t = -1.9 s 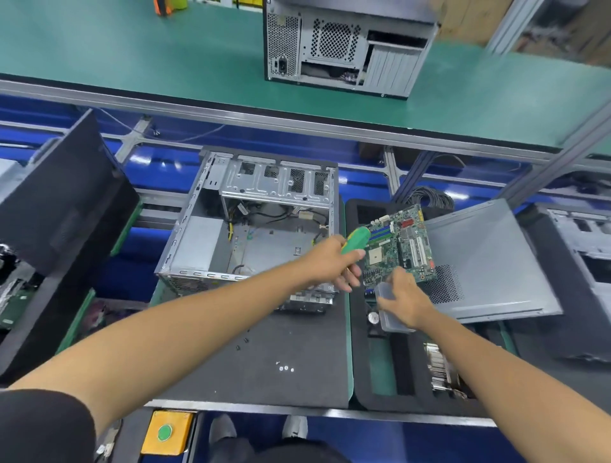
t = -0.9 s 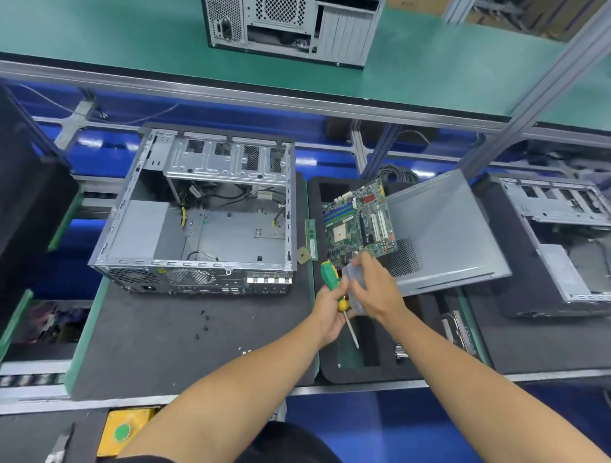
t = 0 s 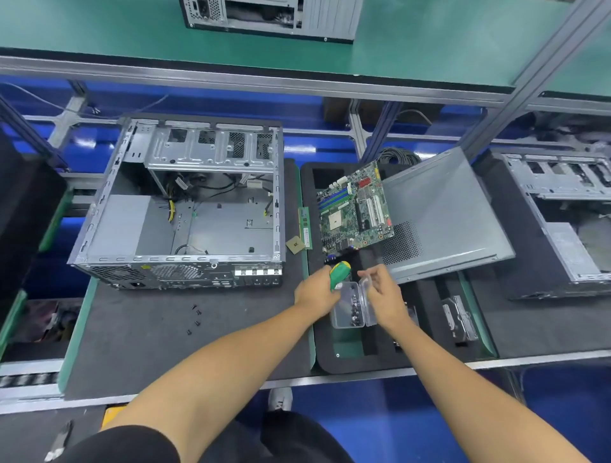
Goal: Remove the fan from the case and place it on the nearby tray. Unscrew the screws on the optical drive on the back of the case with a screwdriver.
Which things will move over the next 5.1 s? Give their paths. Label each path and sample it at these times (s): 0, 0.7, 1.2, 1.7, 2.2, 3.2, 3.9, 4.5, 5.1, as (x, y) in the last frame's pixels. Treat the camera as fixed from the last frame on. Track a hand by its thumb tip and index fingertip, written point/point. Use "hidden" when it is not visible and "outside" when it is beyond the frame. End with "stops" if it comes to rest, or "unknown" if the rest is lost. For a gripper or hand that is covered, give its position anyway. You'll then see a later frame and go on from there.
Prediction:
green and yellow screwdriver: (331, 282) (330, 302) (330, 303) (341, 278) (253, 303) (98, 330) (103, 326) (97, 326) (116, 325)
small clear plastic screw box: (351, 305) (352, 335) (347, 334) (345, 330) (345, 330) hidden hidden hidden hidden
left hand: (336, 291)/(331, 281) (328, 308)/(333, 299) (330, 308)/(331, 290) (348, 287)/(333, 276) (265, 308)/(255, 297) (110, 321)/(108, 323) (113, 315)/(113, 290) (108, 314)/(103, 286) (136, 319)/(114, 321)
right hand: (368, 280)/(365, 278) (367, 313)/(362, 297) (359, 326)/(361, 295) (348, 300)/(356, 265) (275, 313)/(276, 300) (155, 256)/(121, 235) (155, 259)/(118, 235) (153, 261)/(113, 238) (153, 259)/(118, 237)

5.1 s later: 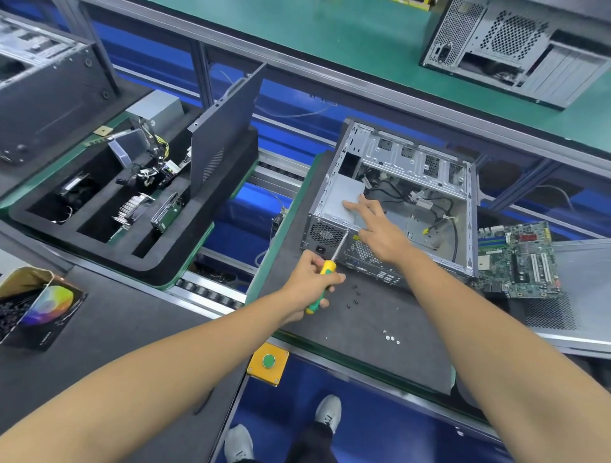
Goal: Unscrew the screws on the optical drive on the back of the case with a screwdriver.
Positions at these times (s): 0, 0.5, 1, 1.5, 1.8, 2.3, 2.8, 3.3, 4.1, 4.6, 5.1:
left hand: (344, 274)/(323, 269) (345, 261)/(342, 279) (352, 268)/(331, 273) (337, 257)/(348, 273) (346, 262)/(326, 267) (328, 253)/(339, 270) (339, 255)/(336, 273) (338, 250)/(330, 267) (340, 259)/(328, 268) (330, 255)/(346, 277) (342, 264)/(329, 270)

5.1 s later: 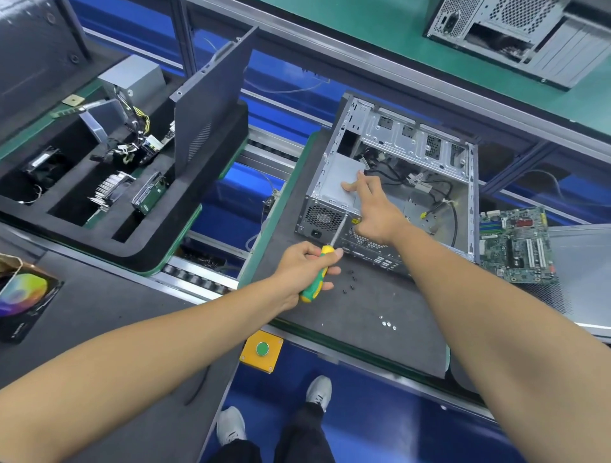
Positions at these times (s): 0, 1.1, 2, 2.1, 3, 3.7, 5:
left hand: (341, 250)/(326, 255) (326, 235)/(334, 258) (337, 249)/(324, 256) (337, 248)/(332, 261) (323, 239)/(340, 255) (335, 241)/(328, 257) (337, 224)/(343, 233)

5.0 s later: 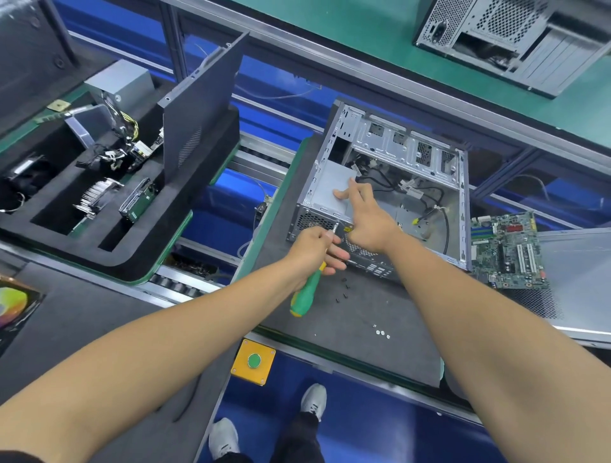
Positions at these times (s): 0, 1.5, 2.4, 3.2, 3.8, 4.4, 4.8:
green and yellow screwdriver: (316, 271) (289, 285) (278, 250) (271, 268) stops
small silver screw: (337, 224) (331, 284) (325, 286) stops
left hand: (330, 232)/(336, 241) (327, 281)/(318, 273) (294, 237)/(293, 231) (284, 252)/(276, 261) stops

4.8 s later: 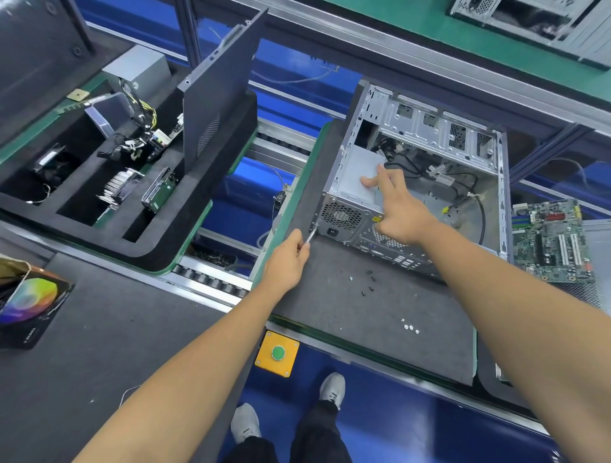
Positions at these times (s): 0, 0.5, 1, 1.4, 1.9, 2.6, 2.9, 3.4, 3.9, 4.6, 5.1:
green and yellow screwdriver: (294, 260) (298, 266) (302, 265) (312, 266) (308, 265) (300, 265) (304, 266) (303, 267) (303, 262) (306, 267) (303, 269)
left hand: (308, 242)/(300, 251) (320, 249)/(304, 248) (314, 247)/(310, 250) (315, 245)/(319, 253) (331, 148)/(331, 132) (374, 159)/(371, 152) (375, 159)/(373, 152) (375, 159)/(372, 151) (376, 159)/(373, 151) (376, 159)/(373, 152) (375, 159)/(376, 148)
right hand: (384, 227)/(364, 180) (385, 226)/(363, 182) (375, 214)/(372, 175) (303, 280)/(303, 281) (303, 277)/(291, 283) (296, 275)/(284, 276) (304, 276)/(288, 274) (305, 272)/(285, 271) (305, 259)/(286, 265) (309, 267)/(296, 269) (301, 262)/(303, 260)

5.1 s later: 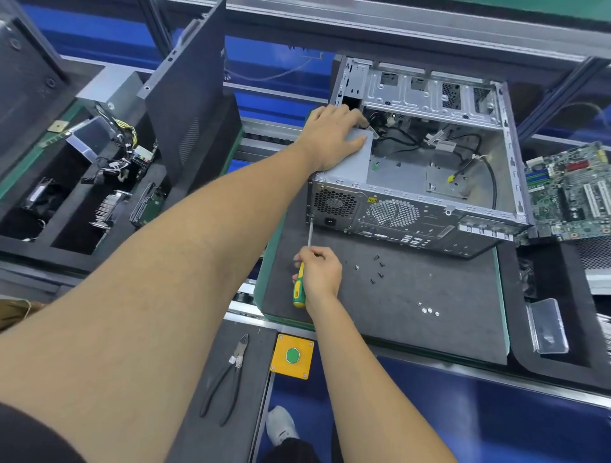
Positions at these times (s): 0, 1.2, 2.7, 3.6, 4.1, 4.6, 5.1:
green and yellow screwdriver: (305, 264) (292, 262) (295, 260) (299, 260) (299, 259) (301, 259) (296, 265)
left hand: (362, 135)/(361, 124) (296, 279)/(287, 269) (300, 265)/(286, 271) (309, 259)/(292, 257) (310, 250)/(302, 250) (297, 241)/(303, 252) (300, 247)/(302, 261)
right hand: (300, 257)/(303, 255) (310, 225)/(297, 224) (314, 230)/(300, 223) (314, 228)/(301, 224) stops

